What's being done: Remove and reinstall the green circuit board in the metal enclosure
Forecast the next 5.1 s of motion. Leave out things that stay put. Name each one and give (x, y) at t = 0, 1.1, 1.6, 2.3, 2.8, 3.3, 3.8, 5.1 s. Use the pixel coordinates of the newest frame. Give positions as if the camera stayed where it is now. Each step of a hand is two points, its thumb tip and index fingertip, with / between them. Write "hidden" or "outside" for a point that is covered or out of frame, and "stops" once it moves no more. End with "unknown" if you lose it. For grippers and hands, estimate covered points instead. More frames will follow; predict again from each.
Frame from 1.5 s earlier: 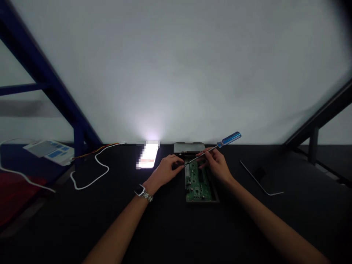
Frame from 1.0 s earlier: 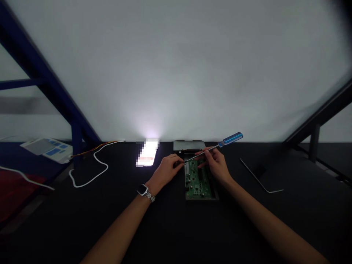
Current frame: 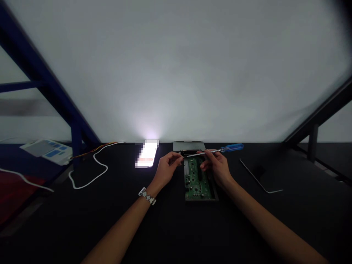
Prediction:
blue-handled screwdriver: (218, 150) (218, 152) (217, 152) (220, 143) (201, 131) (193, 135) (195, 135) (196, 133)
green circuit board: (199, 180) (199, 180) (198, 180) (197, 188) stops
left hand: (183, 158)/(183, 159) (177, 159)/(179, 157) (176, 158)/(180, 158) (188, 159)/(191, 161) (191, 157)/(195, 152) (190, 157)/(191, 155) (191, 157)/(191, 156) (185, 158)/(189, 158)
right hand: (208, 151)/(208, 153) (208, 151)/(208, 154) (206, 152)/(206, 155) (210, 149)/(210, 151) (193, 141)/(194, 140) (189, 145)/(187, 142) (189, 145)/(186, 139) (194, 136)/(196, 135)

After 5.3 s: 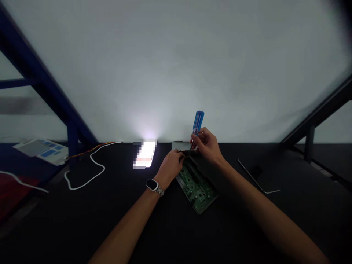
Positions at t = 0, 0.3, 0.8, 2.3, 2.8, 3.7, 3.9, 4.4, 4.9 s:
green circuit board: (196, 186) (201, 179) stops
gray metal enclosure tray: (197, 185) (202, 178) stops
left hand: (183, 158)/(187, 159) (183, 158)/(186, 159) (188, 157)/(190, 152) (185, 158)/(187, 156) (190, 153)/(192, 153) stops
right hand: (193, 136)/(196, 137) (195, 136)/(195, 137) (195, 134)/(193, 134) (191, 135)/(194, 137) (190, 140)/(191, 137) (189, 142)/(187, 143) (190, 143)/(188, 141) (190, 142)/(188, 145) (190, 142)/(190, 145)

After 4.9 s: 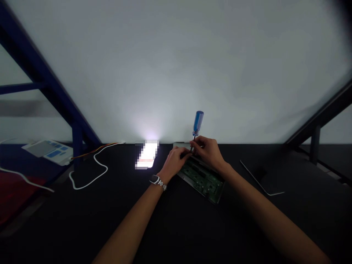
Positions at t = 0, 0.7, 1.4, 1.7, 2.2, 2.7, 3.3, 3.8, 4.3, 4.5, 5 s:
blue-handled screwdriver: (195, 135) (195, 134) (194, 135) (195, 134) (194, 134) (193, 135) (195, 134) (196, 135) (211, 133) (220, 142) (222, 147)
left hand: (191, 154)/(192, 153) (191, 155)/(194, 152) (191, 155)/(193, 154) (193, 155)/(192, 154) (191, 155)/(192, 154) (192, 155)/(192, 154) (192, 155)/(192, 154) (192, 156)/(192, 154) (184, 159)/(186, 157) (187, 165)/(188, 162) (187, 165)/(188, 166)
right hand: (191, 143)/(192, 146) (192, 145)/(189, 144) (192, 145)/(187, 142) (191, 144)/(192, 147) (191, 144)/(191, 143) (191, 146)/(190, 143) (190, 144)/(191, 143) (190, 147)/(190, 145) (199, 143)/(197, 145) (207, 147)/(205, 150) (209, 151)/(207, 153)

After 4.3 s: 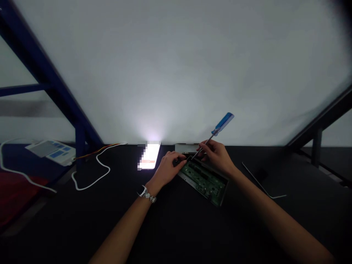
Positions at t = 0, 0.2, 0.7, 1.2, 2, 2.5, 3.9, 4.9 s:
blue-handled screwdriver: (213, 135) (222, 145) (226, 150) (227, 154) (230, 155) (227, 155) (214, 159) (207, 157)
left hand: (186, 161)/(188, 159) (189, 167)/(189, 164) (189, 167)/(190, 168) (189, 165)/(189, 162) (177, 156)/(178, 157) (179, 159)/(181, 159) (184, 160)/(189, 160) (182, 160)/(188, 158)
right hand: (201, 145)/(199, 147) (209, 149)/(206, 152) (211, 154)/(208, 156) (211, 154)/(209, 156) (214, 151)/(211, 154) (212, 153)/(208, 156) (207, 161)/(213, 172) (207, 165)/(212, 168)

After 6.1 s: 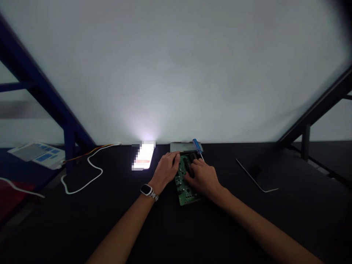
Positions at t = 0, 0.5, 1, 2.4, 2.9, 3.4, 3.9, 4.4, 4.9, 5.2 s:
green circuit board: (190, 179) (190, 177) (190, 157) (189, 160) (189, 156) (188, 165) (193, 171) (195, 166) (192, 160) (191, 161)
left hand: (179, 156)/(183, 153) (182, 156)/(182, 151) (190, 162)/(192, 145) (176, 157)/(180, 140) (178, 155)/(174, 138) (179, 155)/(173, 139) (193, 160)/(183, 144) (177, 149)/(184, 150) (181, 151)/(184, 155) (187, 154)/(194, 154)
right hand: (188, 172)/(193, 175) (188, 168)/(194, 173) (193, 160)/(195, 164) (199, 158)/(198, 163) (201, 162)/(195, 154) (200, 165)/(198, 160) (189, 172)/(190, 163) (195, 167)/(197, 160) (201, 161)/(205, 153) (195, 161)/(198, 156)

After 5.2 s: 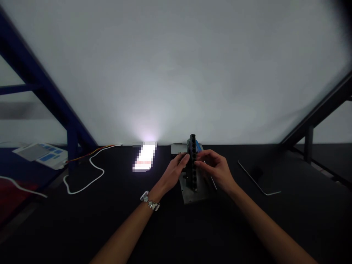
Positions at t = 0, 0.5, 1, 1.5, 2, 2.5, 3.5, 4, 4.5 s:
green circuit board: (192, 162) (187, 163) (188, 164) (192, 162) (183, 164) (183, 168) (192, 167) (193, 167) (189, 167)
left hand: (189, 155)/(195, 155) (183, 154)/(192, 159) (173, 153)/(186, 155) (184, 160)/(188, 156) (180, 158)/(187, 165) (175, 156)/(182, 164) (191, 180)/(188, 152) (188, 169)/(181, 143) (179, 166)/(173, 139)
right hand: (197, 163)/(199, 158) (197, 160)/(195, 160) (198, 160)/(197, 163) (200, 162)/(199, 160) (192, 171)/(185, 164) (190, 168)/(190, 169) (194, 166)/(192, 158) (196, 165)/(195, 165) (199, 164)/(199, 166)

